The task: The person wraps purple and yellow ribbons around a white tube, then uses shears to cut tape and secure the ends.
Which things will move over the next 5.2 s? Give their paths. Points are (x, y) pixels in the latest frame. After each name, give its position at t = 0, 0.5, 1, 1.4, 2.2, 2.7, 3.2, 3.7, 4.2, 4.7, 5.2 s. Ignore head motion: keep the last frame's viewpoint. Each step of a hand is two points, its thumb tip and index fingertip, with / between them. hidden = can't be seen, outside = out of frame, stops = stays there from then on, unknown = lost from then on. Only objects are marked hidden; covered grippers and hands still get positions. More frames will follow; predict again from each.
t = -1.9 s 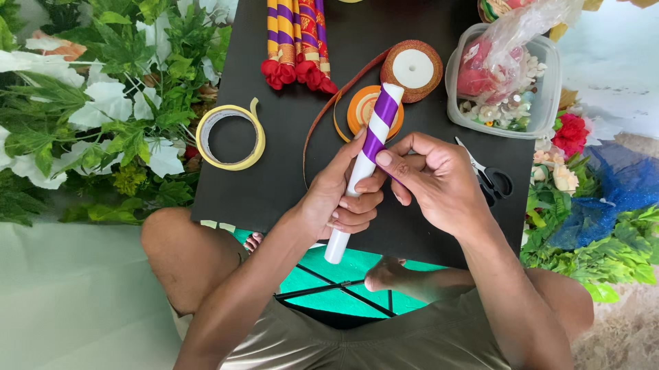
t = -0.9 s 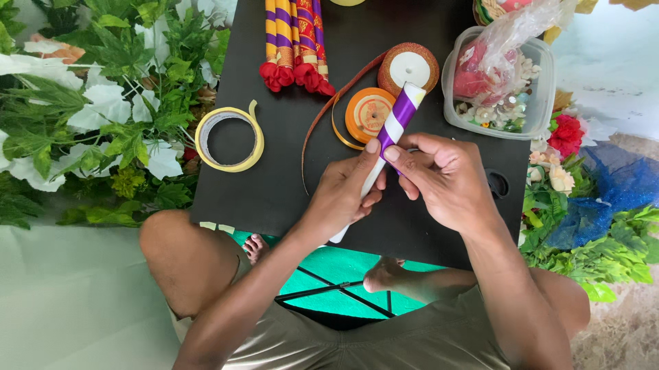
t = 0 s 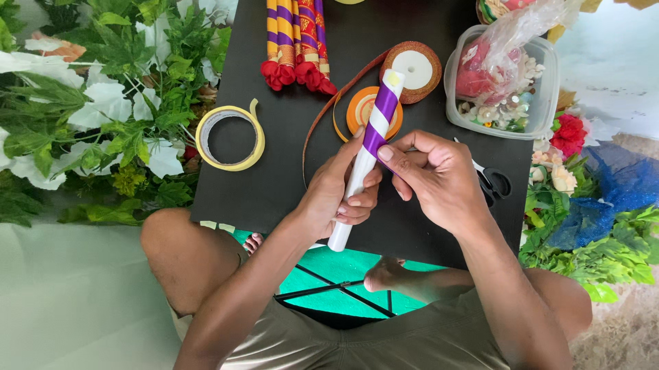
white tube with purple spiral stripes: (366, 160) (366, 164) (381, 151) (375, 155) (363, 149) (364, 153) (369, 156) (386, 141) (369, 136) (373, 141) (375, 146)
left hand: (356, 125)/(371, 183) (356, 129)/(365, 187) (368, 133)/(388, 186) (367, 138)/(379, 183) (353, 122)/(368, 175) (353, 124)/(365, 178) (357, 126)/(366, 185) (377, 143)/(387, 182) (355, 126)/(369, 174) (355, 127)/(372, 181) (356, 131)/(368, 188)
right hand: (382, 150)/(380, 165) (380, 156)/(376, 151) (384, 152)/(377, 152) (380, 149)/(372, 152) (378, 150)/(374, 163) (376, 154)/(373, 165) (377, 159)/(367, 156) (388, 148)/(383, 147) (382, 149)/(377, 159) (384, 153)/(382, 167) (382, 159)/(375, 156)

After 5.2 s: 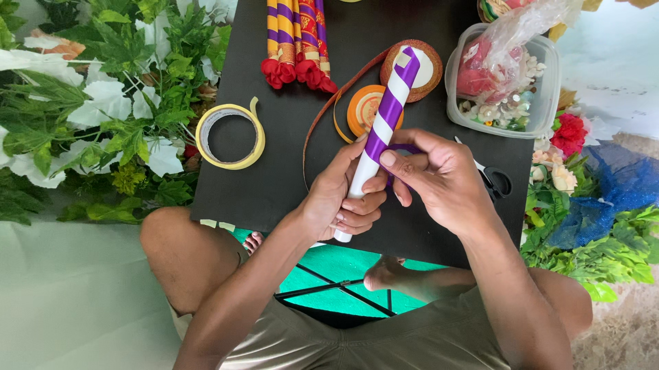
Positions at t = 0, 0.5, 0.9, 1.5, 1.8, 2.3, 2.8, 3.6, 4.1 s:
white tube with purple spiral stripes: (376, 145) (393, 131) (377, 123) (372, 120) (375, 123) (383, 125) (393, 122) (377, 112) (381, 116)
left hand: (357, 130)/(368, 187) (370, 136)/(392, 187) (362, 130)/(373, 181) (352, 121)/(364, 179) (354, 123)/(362, 183) (358, 133)/(358, 192) (377, 138)/(384, 190) (354, 122)/(358, 180) (354, 129)/(356, 186)
right hand: (382, 157)/(376, 154) (394, 148)/(385, 149) (387, 148)/(382, 145) (383, 148)/(381, 164) (383, 151)/(379, 162) (383, 160)/(372, 159) (390, 148)/(382, 144) (384, 152)/(379, 163) (384, 157)/(380, 167)

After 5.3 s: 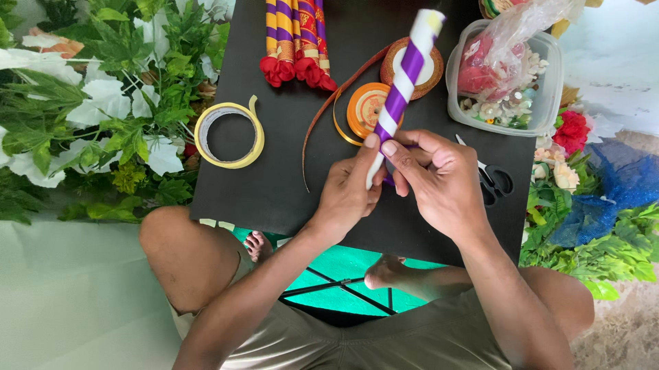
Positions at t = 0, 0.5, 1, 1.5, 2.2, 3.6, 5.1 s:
white tube with purple spiral stripes: (392, 110) (386, 99) (391, 103) (395, 105) (392, 102) (402, 99) (354, 112)
purple ribbon roll: (397, 173) (397, 173) (400, 171) (403, 174) (396, 180) (401, 185) (402, 193)
left hand: (372, 138)/(382, 184) (361, 127)/(371, 177) (359, 129)/(370, 179) (360, 133)/(367, 190) (366, 133)/(375, 183) (369, 134)/(393, 166) (364, 147)/(373, 145)
right hand: (390, 146)/(381, 143) (385, 148)/(382, 161) (385, 152)/(382, 162) (385, 159)/(376, 155) (384, 148)/(377, 152) (390, 161)/(381, 159) (361, 171)/(364, 179)

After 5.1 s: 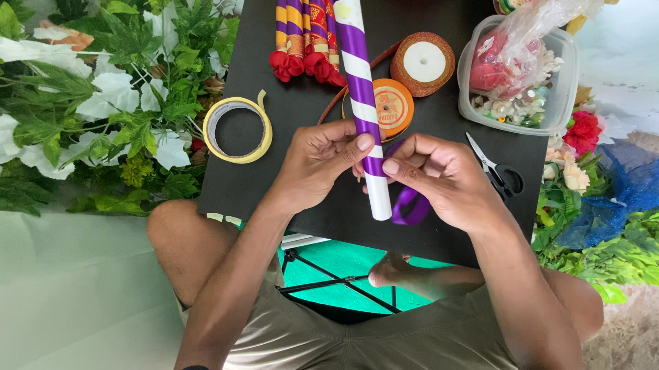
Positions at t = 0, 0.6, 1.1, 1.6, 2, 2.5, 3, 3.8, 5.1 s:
white tube with purple spiral stripes: (364, 107) (349, 120) (350, 124) (352, 126) (353, 121) (346, 123) (344, 129) (348, 122) (340, 121)
purple ribbon roll: (411, 190) (406, 169) (410, 173) (410, 173) (410, 166) stops
left hand: (373, 143)/(382, 141) (369, 139)/(367, 153) (366, 143)/(372, 155) (365, 144)/(373, 157) (370, 135)/(372, 134) (373, 137)/(372, 140) (364, 146)/(371, 144) (375, 140)/(367, 148) (372, 151)/(375, 141)
right hand: (370, 167)/(372, 175) (381, 169)/(383, 174) (383, 177)/(388, 182) (377, 180)/(383, 187) (388, 168)/(388, 169) (382, 174)/(386, 176) (384, 182)/(389, 186) (386, 170)/(389, 172) (390, 177)/(395, 177)

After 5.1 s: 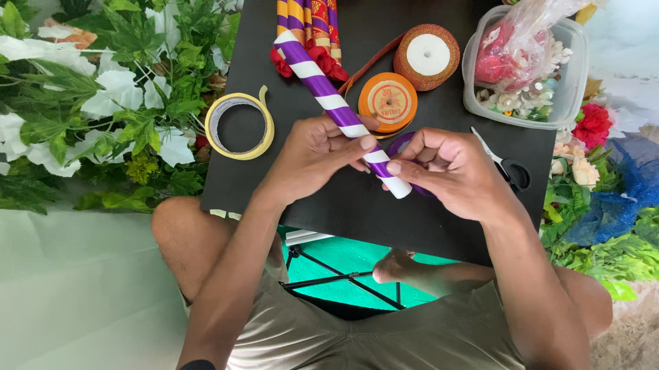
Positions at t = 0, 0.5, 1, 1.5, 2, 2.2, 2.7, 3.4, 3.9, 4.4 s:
left hand: (375, 146)/(378, 136) (373, 145)/(373, 147) (372, 154)/(377, 153) (371, 153)/(376, 146) (375, 145)/(376, 140) (375, 149)/(379, 142) (370, 163)/(379, 153) (381, 139)/(375, 142) (375, 146)/(380, 142) (367, 150)/(376, 145)
right hand: (394, 172)/(398, 172) (389, 174)/(392, 174) (387, 180)/(397, 184) (387, 178)/(394, 180) (387, 173)/(393, 173) (390, 176)/(396, 177) (388, 190)/(396, 193) (388, 173)/(397, 178) (388, 181)/(398, 185) (392, 184)/(401, 185)

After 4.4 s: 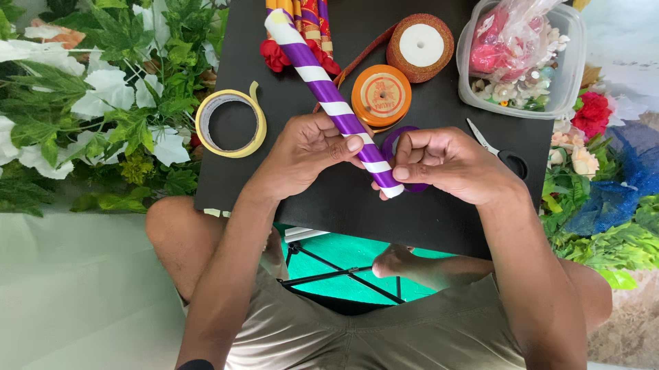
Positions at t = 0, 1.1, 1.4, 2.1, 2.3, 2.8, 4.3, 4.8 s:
white tube with purple spiral stripes: (335, 105) (328, 108) (332, 104) (327, 108) (315, 113) (314, 117) (267, 98) (281, 103)
black-handled scissors: (497, 154) (497, 154) (497, 154) (497, 154) (497, 154) (497, 154) (415, 203) (383, 206)
left hand: (359, 145)/(369, 139) (375, 141)/(370, 143) (382, 166)/(370, 135) (381, 184)/(372, 140) (377, 183)/(369, 148) (372, 185)/(371, 157) (343, 164)/(337, 135) (347, 171)/(344, 143)
right hand: (385, 179)/(394, 180) (385, 175)/(392, 176) (387, 175)/(395, 174) (382, 186)/(389, 182) (381, 183)/(387, 177) (382, 183)/(386, 178) (417, 232)/(403, 228) (385, 228)/(381, 235)

